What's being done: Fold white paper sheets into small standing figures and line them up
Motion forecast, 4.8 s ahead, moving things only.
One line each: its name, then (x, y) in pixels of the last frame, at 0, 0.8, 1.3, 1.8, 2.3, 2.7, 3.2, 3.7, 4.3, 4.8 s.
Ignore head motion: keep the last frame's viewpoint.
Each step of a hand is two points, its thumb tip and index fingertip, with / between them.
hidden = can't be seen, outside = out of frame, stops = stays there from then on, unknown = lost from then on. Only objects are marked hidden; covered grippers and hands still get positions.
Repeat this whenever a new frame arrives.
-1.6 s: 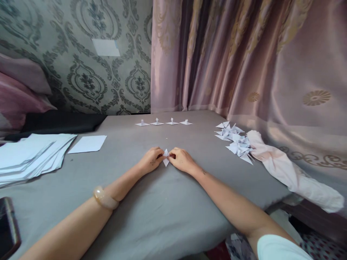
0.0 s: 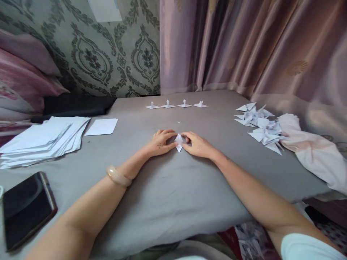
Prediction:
left hand: (177, 143)/(178, 136) (178, 141)/(176, 137) (178, 142)/(176, 141) (177, 143)/(178, 143) (175, 141)/(176, 138) (175, 144)/(177, 140) (168, 143)/(177, 138) (180, 139)/(179, 138) (180, 139)/(179, 140) (177, 140)/(179, 141)
right hand: (184, 144)/(180, 137) (188, 139)/(185, 135) (190, 137)/(187, 134) (190, 138)/(185, 135) (188, 141)/(184, 139) (184, 143)/(181, 144) (187, 141)/(183, 138) (186, 140)/(184, 139) (184, 141)/(183, 140) (178, 134)/(180, 140)

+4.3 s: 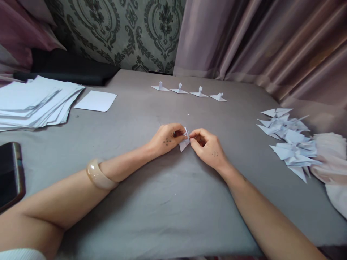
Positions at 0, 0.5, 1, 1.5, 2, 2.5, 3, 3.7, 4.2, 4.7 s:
right hand: (192, 141)/(190, 138) (187, 132)/(187, 139) (186, 131)/(187, 140) (189, 135)/(188, 140) (189, 136)/(189, 140) (188, 137)/(190, 141) (189, 137)/(191, 141) (190, 139)/(193, 142) (195, 138)/(192, 136) (194, 138)/(190, 140)

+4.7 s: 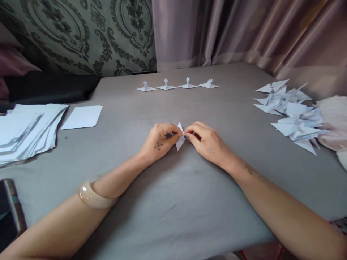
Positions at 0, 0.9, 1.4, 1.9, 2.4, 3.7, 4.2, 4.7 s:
white folded paper figure: (181, 137) (178, 130) (178, 132) (177, 138) stops
left hand: (181, 134)/(183, 136) (173, 133)/(170, 135) (170, 133)/(174, 131) (177, 137)/(178, 131) (177, 136)/(177, 137) (175, 136)/(178, 140) stops
right hand: (189, 134)/(186, 137) (186, 139)/(182, 137) (192, 130)/(184, 129) (182, 135)/(179, 136) (185, 137)/(181, 137) (179, 130)/(184, 139) (179, 132)/(183, 138) (180, 136)/(184, 138)

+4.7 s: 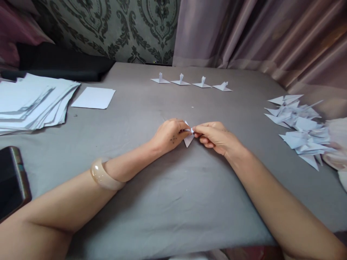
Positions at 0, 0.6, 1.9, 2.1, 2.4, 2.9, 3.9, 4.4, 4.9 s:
white folded paper figure: (189, 135) (189, 136) (162, 107) (158, 106) (156, 106) (151, 94) (143, 78) stops
left hand: (189, 132)/(190, 136) (190, 133)/(192, 136) (160, 103)/(161, 106) (157, 106)/(154, 103) (153, 108)/(148, 104) (146, 95)/(144, 98) (141, 80)/(139, 82) (140, 88)/(136, 89) (118, 99)/(113, 95)
right hand: (192, 132)/(196, 135) (193, 134)/(197, 136) (202, 126)/(203, 129) (202, 126)/(204, 131) (202, 127)/(205, 132) (202, 128)/(204, 133) (200, 126)/(201, 132) (200, 128)/(201, 133) (199, 124)/(205, 136)

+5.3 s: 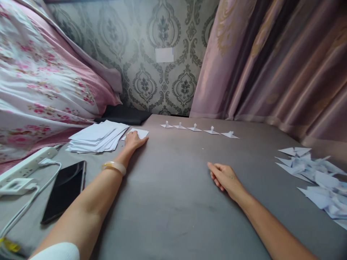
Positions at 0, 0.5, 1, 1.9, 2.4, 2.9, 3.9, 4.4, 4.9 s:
white square paper sheet: (138, 134) (138, 134) (137, 134) (138, 133) (197, 147) (203, 166) (200, 164) (202, 170) (201, 171)
left hand: (147, 137)/(137, 134) (146, 137)/(136, 134) (146, 138)/(136, 135) (139, 133)/(139, 134) (186, 143)/(189, 142) (195, 156)/(197, 155) (182, 175)/(198, 170) (192, 168)/(190, 175) (193, 165)/(191, 162)
right hand: (208, 163)/(213, 176) (208, 163)/(214, 177) (209, 164)/(214, 177) (208, 163)/(214, 177) (225, 154)/(218, 164) (214, 163)/(211, 165) (212, 173)/(209, 171) (213, 178)/(219, 190) (213, 174)/(218, 185)

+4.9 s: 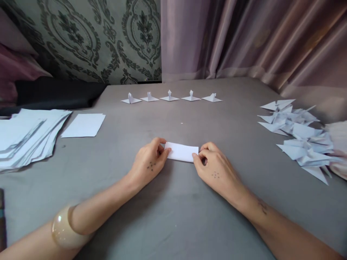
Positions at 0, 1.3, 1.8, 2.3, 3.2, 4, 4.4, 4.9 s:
left hand: (169, 150)/(168, 146) (167, 148)/(164, 140) (167, 148)/(164, 141) (168, 148)/(166, 141) (159, 164)/(166, 166) (166, 164)/(167, 161) (179, 161)/(176, 161) (175, 150)/(173, 155)
right hand: (195, 154)/(201, 166) (195, 153)/(202, 165) (194, 153)/(202, 164) (194, 153)/(203, 161) (172, 177)/(171, 158) (195, 173)/(200, 176) (203, 147)/(203, 155) (188, 155)/(195, 142)

